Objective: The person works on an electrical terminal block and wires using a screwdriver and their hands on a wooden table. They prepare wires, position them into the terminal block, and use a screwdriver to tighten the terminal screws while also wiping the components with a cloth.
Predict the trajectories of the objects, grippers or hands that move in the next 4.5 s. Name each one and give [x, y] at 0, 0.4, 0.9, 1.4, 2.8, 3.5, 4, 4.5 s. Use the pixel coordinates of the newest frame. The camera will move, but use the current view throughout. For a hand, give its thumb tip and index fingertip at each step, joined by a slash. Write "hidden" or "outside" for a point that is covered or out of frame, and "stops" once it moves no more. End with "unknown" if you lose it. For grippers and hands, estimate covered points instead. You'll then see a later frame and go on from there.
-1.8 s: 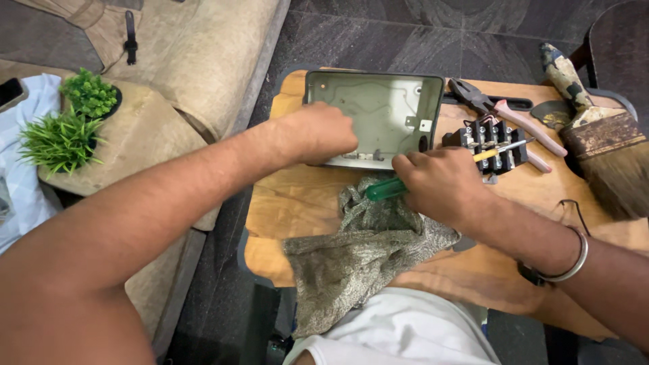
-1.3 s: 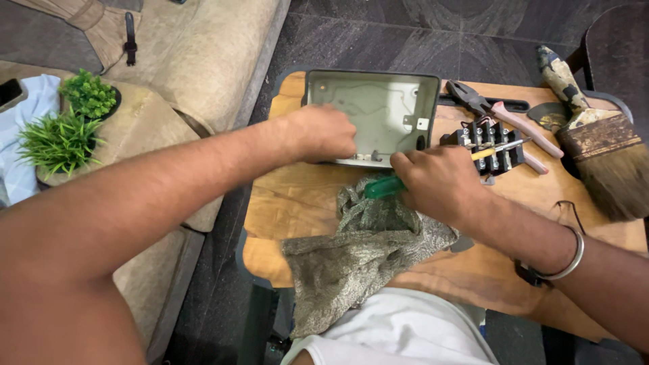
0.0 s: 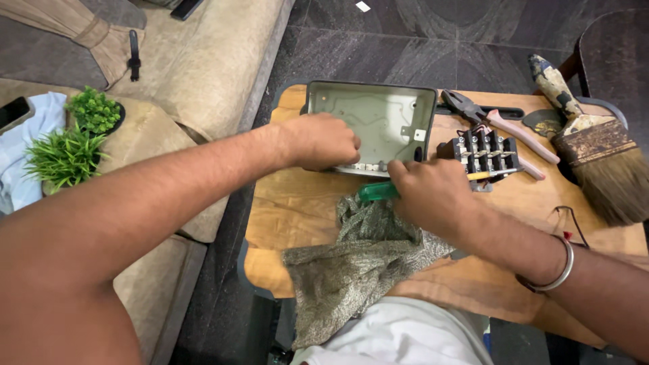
grey-green metal enclosure box: [369, 127] [365, 129] [378, 124] [383, 120] stops
green-handled screwdriver: [436, 182] [435, 183] [441, 179] [544, 147] [530, 194] [505, 116] [538, 143] [538, 143]
grey patterned cloth: [355, 264] [355, 264] [355, 264] [355, 264] [355, 264] [355, 264] [355, 264] [371, 257]
small metal screw: hidden hidden [389, 130] [426, 131] [486, 161] [469, 163] [457, 167] [467, 179]
left hand: [335, 160]/[339, 161] [338, 153]/[340, 154] [386, 137]/[379, 132] [423, 137]/[416, 133] [475, 158]/[482, 160] [459, 160]/[462, 160] [446, 165]/[446, 168] [466, 206]/[459, 193]
right hand: [397, 201]/[405, 177] [394, 198]/[407, 178] [401, 193]/[409, 172] [508, 156]/[518, 160] [509, 212]/[509, 196] [512, 132]/[512, 111] [483, 197]/[482, 194] [465, 191]/[461, 192]

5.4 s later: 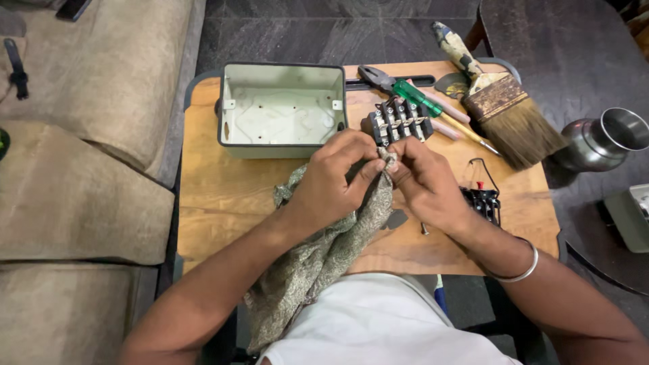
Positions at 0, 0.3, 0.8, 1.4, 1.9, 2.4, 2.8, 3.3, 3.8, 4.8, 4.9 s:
grey patterned cloth: [324, 248] [324, 251] [322, 252] [323, 254] [328, 252] [330, 248] [342, 255] [336, 254] stops
left hand: [383, 164]/[374, 156] [379, 169]/[377, 159] [380, 167]/[375, 155] [381, 167]/[374, 162] [377, 164]/[374, 160] [382, 170]/[370, 166] [385, 173]/[384, 160] [386, 175]/[381, 163] [391, 175]/[382, 157] [387, 171]/[383, 158] [386, 169]/[382, 161]
right hand: [389, 166]/[389, 164] [391, 161]/[389, 163] [390, 166]/[383, 162] [387, 166]/[392, 167] [389, 168]/[390, 163] [394, 167]/[388, 163] [401, 158]/[402, 170] [395, 172]/[398, 171] [397, 164]/[388, 166] [404, 164]/[393, 162] [403, 163]/[394, 161]

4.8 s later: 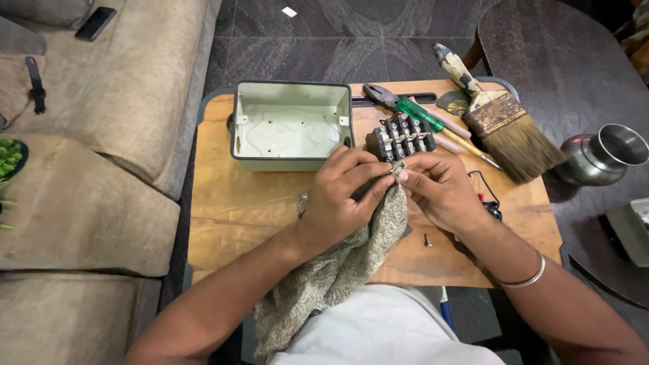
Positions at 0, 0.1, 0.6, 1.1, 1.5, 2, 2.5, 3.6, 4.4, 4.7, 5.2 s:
grey patterned cloth: [340, 259] [340, 260] [340, 259] [340, 255] [311, 269] [305, 278] stops
small metal screw: [396, 170] [397, 169] [394, 170] [395, 168] [365, 149] [382, 173] [387, 172] [401, 176] stops
dark sandpaper piece: [407, 231] [407, 231] [407, 231] [407, 231] [407, 231] [407, 231] hidden [399, 188] [399, 186] [396, 187] [391, 188]
left hand: [390, 181]/[386, 169] [389, 179]/[385, 171] [386, 177]/[383, 173] [382, 175]/[381, 172] [361, 156]/[356, 150] [379, 175]/[375, 172] [377, 176]/[378, 172] [390, 180]/[391, 179] [394, 180]/[396, 180] [390, 180]/[393, 179] [389, 177]/[392, 176]
right hand: [405, 175]/[395, 172] [405, 174]/[396, 171] [403, 177]/[398, 172] [408, 173]/[402, 166] [407, 206]/[384, 189] [395, 221]/[394, 209] [391, 235]/[402, 219] [412, 174]/[417, 164] [418, 168]/[422, 163] [418, 166]/[420, 161] [416, 167]/[420, 168]

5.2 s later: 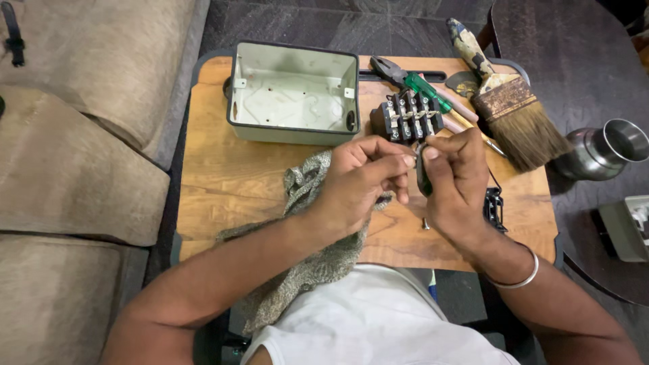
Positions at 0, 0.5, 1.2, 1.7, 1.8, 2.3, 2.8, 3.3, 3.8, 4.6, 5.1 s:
dark sandpaper piece: [423, 170] [424, 169] [424, 174] [428, 171] [423, 176] [427, 177] [425, 181] [448, 167] [426, 172] [422, 172] [415, 176]
left hand: [405, 161]/[408, 160] [407, 162]/[409, 162] [408, 160]/[410, 164] [412, 168]/[412, 168] [407, 160]/[408, 163] [411, 162]/[409, 164] [410, 161]/[408, 163] [411, 158]/[413, 161] [408, 162]/[410, 163] [407, 159]/[405, 162] [402, 147]/[403, 152]
right hand: [433, 153]/[437, 153] [432, 151]/[437, 153] [435, 156]/[438, 154] [434, 156]/[441, 156] [441, 153]/[445, 155] [440, 156]/[446, 157] [435, 160]/[440, 160] [458, 146]/[468, 144] [437, 152]/[443, 152] [433, 152]/[439, 153] [427, 161]/[432, 159]

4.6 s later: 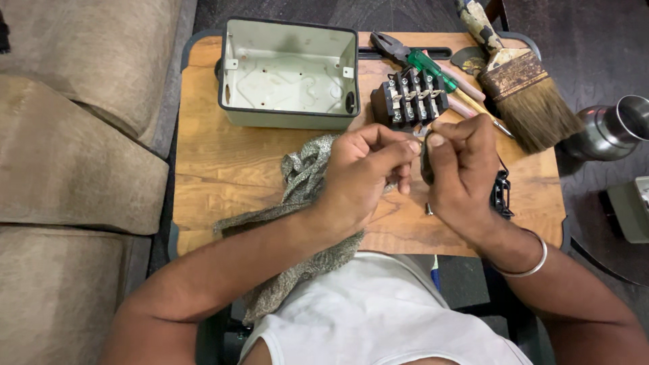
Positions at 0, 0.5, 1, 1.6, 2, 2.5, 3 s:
dark sandpaper piece: [427, 160] [420, 164] [425, 160] [424, 163] [426, 159] [428, 157] [439, 139]
left hand: [411, 146]/[409, 150] [406, 134]/[407, 139] [410, 143]/[408, 149] stops
right hand: [439, 137]/[445, 138] [432, 148]/[437, 146] [439, 138]/[446, 139] [430, 143]/[436, 146] [440, 134]/[448, 136] [438, 137]/[447, 139] [449, 118]/[460, 123]

